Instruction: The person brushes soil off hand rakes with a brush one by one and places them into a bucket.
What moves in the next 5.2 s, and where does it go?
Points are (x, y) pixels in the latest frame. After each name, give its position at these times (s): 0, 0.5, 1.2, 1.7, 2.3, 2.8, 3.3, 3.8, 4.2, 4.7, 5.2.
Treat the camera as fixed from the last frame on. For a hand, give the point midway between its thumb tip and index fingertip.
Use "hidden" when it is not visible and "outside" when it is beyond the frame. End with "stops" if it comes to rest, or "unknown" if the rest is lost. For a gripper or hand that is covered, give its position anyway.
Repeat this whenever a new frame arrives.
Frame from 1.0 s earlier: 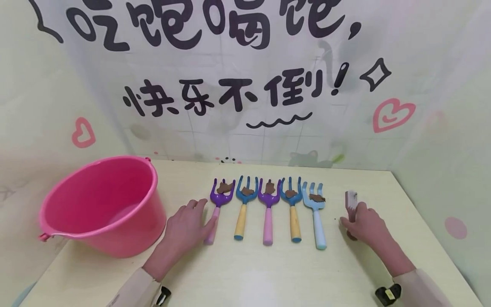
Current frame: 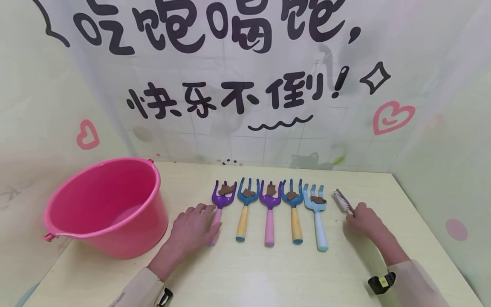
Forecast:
pink scrub brush with white bristles: (344, 204) (335, 196) (319, 195) (317, 195) (319, 194) (316, 195) (314, 199) (311, 201) (307, 201) (299, 201) (286, 198)
brown soil clump: (226, 189) (226, 189) (226, 189) (226, 189) (226, 189) (226, 190) (226, 191) (225, 186) (224, 182) stops

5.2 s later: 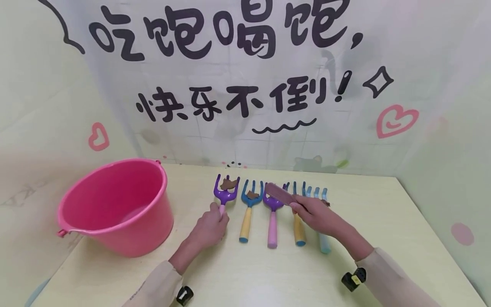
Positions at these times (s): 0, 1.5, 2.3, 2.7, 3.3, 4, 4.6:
pink scrub brush with white bristles: (289, 200) (242, 188) (245, 191) (243, 188) (245, 182) (251, 172) (263, 171)
brown soil clump: (228, 184) (229, 179) (235, 181) (234, 180) (236, 174) (238, 164) (252, 161)
left hand: (218, 213) (221, 210) (228, 214) (226, 216) (225, 218) (225, 218) (221, 217)
right hand: (285, 209) (240, 195) (243, 197) (242, 194) (242, 187) (247, 180) (259, 179)

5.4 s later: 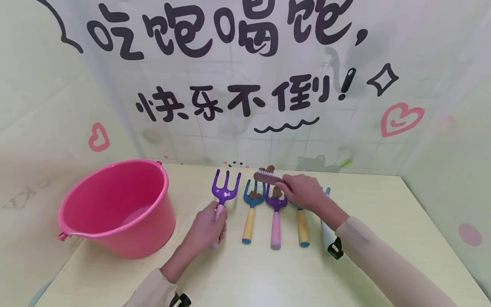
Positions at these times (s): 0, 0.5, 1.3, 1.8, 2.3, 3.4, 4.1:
pink scrub brush with white bristles: (276, 181) (281, 183) (289, 189) stops
purple hand rake with pink handle: (220, 208) (216, 200) (206, 191) (193, 191) (180, 192) (123, 192) (113, 202)
brown soil clump: (268, 170) (273, 172) (279, 177) (281, 180) stops
left hand: (220, 209) (216, 204) (205, 196) (192, 197) (182, 198) (125, 201) (112, 214)
right hand: (275, 188) (280, 191) (286, 196) (288, 199) stops

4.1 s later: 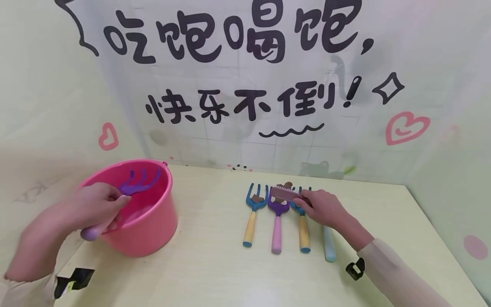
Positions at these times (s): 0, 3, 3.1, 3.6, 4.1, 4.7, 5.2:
purple hand rake with pink handle: (121, 199) hidden hidden (126, 222) stops

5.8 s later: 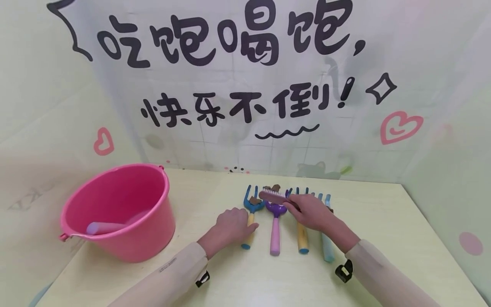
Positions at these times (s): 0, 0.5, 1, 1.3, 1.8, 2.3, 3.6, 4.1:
pink scrub brush with white bristles: (282, 200) (281, 200) (281, 200) (281, 200) (282, 200) (281, 200) (272, 198) (266, 198)
brown soil clump: (273, 188) (272, 188) (273, 188) (272, 188) (273, 188) (273, 188) (264, 185) (258, 185)
left hand: (244, 227) (247, 226) (246, 219) (244, 216) (245, 222) (239, 213) (242, 217) (246, 216)
right hand: (280, 209) (279, 209) (278, 209) (278, 209) (279, 210) (280, 210) (268, 207) (262, 206)

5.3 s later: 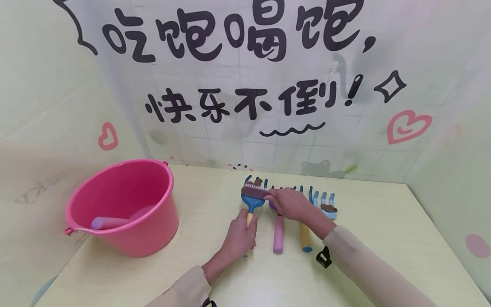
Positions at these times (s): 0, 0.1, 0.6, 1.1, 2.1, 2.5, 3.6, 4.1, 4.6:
pink scrub brush with white bristles: (265, 194) (267, 192) (268, 187) (270, 187) (275, 184) (278, 184) (290, 186) (296, 189) (296, 193)
blue hand rake with yellow handle: (250, 215) (251, 216) (252, 215) (252, 216) (253, 216) (252, 217) (242, 217) (230, 210) (213, 200)
brown soil clump: (257, 181) (259, 180) (260, 177) (261, 176) (265, 175) (269, 175) (282, 175) (287, 179) (290, 182)
left hand: (250, 218) (250, 219) (252, 218) (252, 219) (253, 221) (252, 221) (241, 220) (230, 214) (213, 205)
right hand: (261, 200) (262, 199) (265, 194) (267, 193) (273, 193) (276, 192) (286, 194) (292, 199) (294, 203)

